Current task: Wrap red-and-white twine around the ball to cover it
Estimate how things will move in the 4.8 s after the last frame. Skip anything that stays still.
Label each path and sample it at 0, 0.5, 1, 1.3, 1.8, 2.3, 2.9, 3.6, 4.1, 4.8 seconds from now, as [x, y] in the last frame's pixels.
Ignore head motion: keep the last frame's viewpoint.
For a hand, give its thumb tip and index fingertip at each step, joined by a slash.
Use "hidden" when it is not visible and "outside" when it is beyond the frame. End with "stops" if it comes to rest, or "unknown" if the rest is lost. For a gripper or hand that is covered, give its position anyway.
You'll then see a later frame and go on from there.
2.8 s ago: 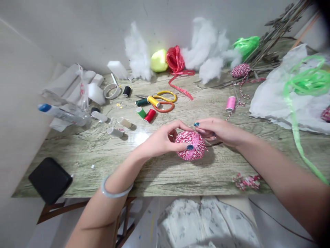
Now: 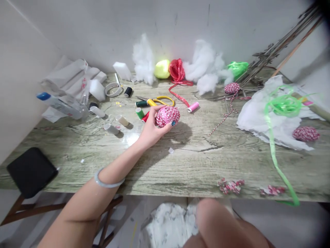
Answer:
large red-and-white twine ball: [168, 116] [168, 117] [169, 118] [169, 118] [170, 119] [178, 127] [180, 138] [172, 122] [173, 127] [176, 138]
pink thread spool: [193, 107] [193, 107] [193, 107] [193, 107] [193, 107] [193, 107] [193, 107] [177, 107] [176, 112] [176, 119]
left hand: [172, 125]/[166, 109] [173, 125]/[167, 109] [174, 126]/[168, 109] [174, 125]/[167, 109] [173, 122]/[168, 111] [179, 138]/[179, 117] [181, 153]/[183, 127] [179, 130]/[174, 112] [175, 132]/[178, 117] [181, 151]/[184, 127]

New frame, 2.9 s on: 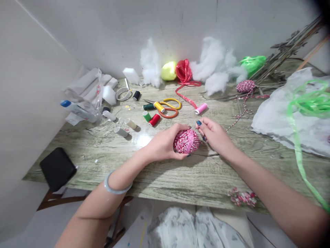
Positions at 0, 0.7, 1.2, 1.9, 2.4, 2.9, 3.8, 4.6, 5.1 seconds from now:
large red-and-white twine ball: [186, 142] [178, 125] [179, 130] [182, 142] [176, 128] [177, 125] [173, 123] stops
pink thread spool: [201, 108] [182, 109] [182, 115] [182, 122] [189, 119] [189, 109] [184, 112] stops
left hand: [187, 157]/[190, 130] [185, 133]/[179, 115] [180, 136]/[183, 120] [187, 155]/[190, 131] [185, 145]/[181, 116] [184, 134]/[179, 115] [163, 113]/[178, 122] [170, 118]/[174, 114] [165, 112]/[178, 124]
right hand: [197, 123]/[196, 129] [190, 138]/[184, 140] [188, 141]/[189, 148] [194, 129]/[192, 135] [193, 139]/[186, 141] [191, 141]/[182, 143] [190, 131]/[190, 136] [181, 143]/[183, 118] [185, 135]/[186, 143]

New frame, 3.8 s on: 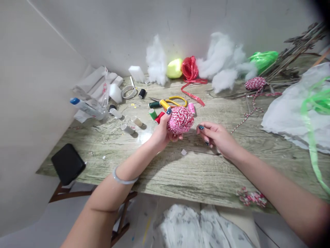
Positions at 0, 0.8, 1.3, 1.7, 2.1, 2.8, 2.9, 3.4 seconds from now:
large red-and-white twine ball: [180, 120] [181, 119] [179, 120] [190, 136] [192, 139] [187, 135] [185, 132] [170, 116]
pink thread spool: [192, 109] [191, 107] [190, 109] [190, 110] [191, 110] [189, 115] [188, 115] [185, 120]
left hand: [171, 110]/[185, 120] [179, 114]/[182, 111] [173, 109]/[185, 122] [192, 148]/[195, 127] [191, 152]/[199, 124] [194, 147]/[194, 124] [193, 145]/[192, 123] [179, 124]/[171, 105]
right hand: [197, 128]/[197, 134] [188, 140]/[190, 116] [193, 132]/[194, 141] [196, 127]/[199, 134] [204, 122]/[201, 128] [202, 132]/[194, 132] [201, 131]/[194, 131] [194, 134]/[191, 135]

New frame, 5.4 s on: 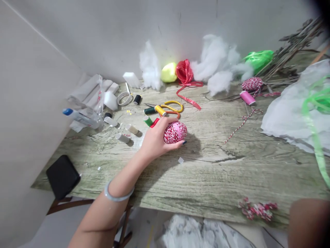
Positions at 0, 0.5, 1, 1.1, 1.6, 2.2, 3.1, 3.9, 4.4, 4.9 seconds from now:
large red-and-white twine ball: [175, 132] [175, 132] [180, 139] [182, 141] [179, 135] [183, 135] [197, 155] [189, 144] [184, 140] [182, 137]
pink thread spool: [247, 98] [247, 98] [247, 98] [247, 98] [247, 98] [251, 99] [248, 106] stops
left hand: [182, 142]/[178, 122] [183, 143]/[178, 122] [187, 149]/[187, 127] [187, 151]/[190, 131] [190, 154]/[182, 123] [193, 150]/[183, 123] [193, 170]/[197, 141] [196, 156]/[192, 134] [194, 151]/[189, 132] [189, 146]/[188, 128]

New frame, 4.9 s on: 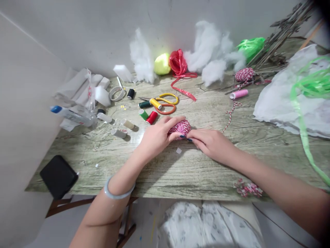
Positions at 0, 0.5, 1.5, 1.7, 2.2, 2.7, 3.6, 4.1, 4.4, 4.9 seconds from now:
large red-and-white twine ball: [179, 128] [177, 123] [177, 121] [183, 133] [189, 142] [183, 129] [185, 131] [183, 126] stops
pink thread spool: [239, 94] [237, 95] [239, 101] [240, 101] [242, 104] [238, 113] [234, 117] [228, 122] [234, 132] [234, 132]
left hand: [185, 136]/[184, 118] [184, 134]/[179, 112] [171, 114]/[183, 124] [179, 127]/[187, 130] [197, 159]/[196, 130] [189, 134]/[184, 121] [190, 134]/[187, 123] [182, 125]/[186, 124] [175, 119]/[183, 137] [185, 128]/[183, 123]
right hand: [192, 140]/[187, 142] [194, 140]/[187, 141] [193, 135]/[192, 142] [194, 135]/[194, 143] [201, 126]/[200, 133] [198, 136]/[193, 140] [196, 140]/[192, 145] [196, 139]/[191, 143] [196, 140]/[190, 143] [196, 137]/[194, 142]

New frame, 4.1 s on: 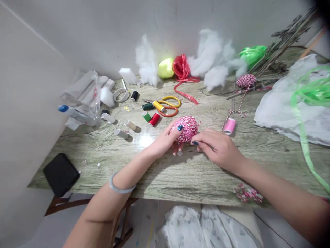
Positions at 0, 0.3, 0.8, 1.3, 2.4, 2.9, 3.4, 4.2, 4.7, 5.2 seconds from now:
large red-and-white twine ball: [185, 129] [186, 133] [185, 131] [185, 130] [176, 123] [171, 116] [166, 113] [158, 108] [178, 121] [185, 127]
pink thread spool: [229, 126] [235, 137] [234, 137] [236, 140] [230, 139] [227, 136] [230, 130] [234, 126] [237, 123] [238, 123]
left hand: [185, 128]/[188, 127] [177, 122]/[184, 139] [187, 131]/[185, 126] [184, 128]/[184, 119] [180, 134]/[176, 112] [173, 119]/[175, 116] unknown
right hand: [198, 142]/[193, 146] [197, 143]/[192, 146] [197, 140]/[195, 145] [196, 141]/[195, 146] [195, 138]/[192, 141] [197, 136]/[193, 140] [196, 137]/[193, 138] [205, 126]/[202, 127] [200, 133]/[199, 110] [194, 141]/[188, 143]

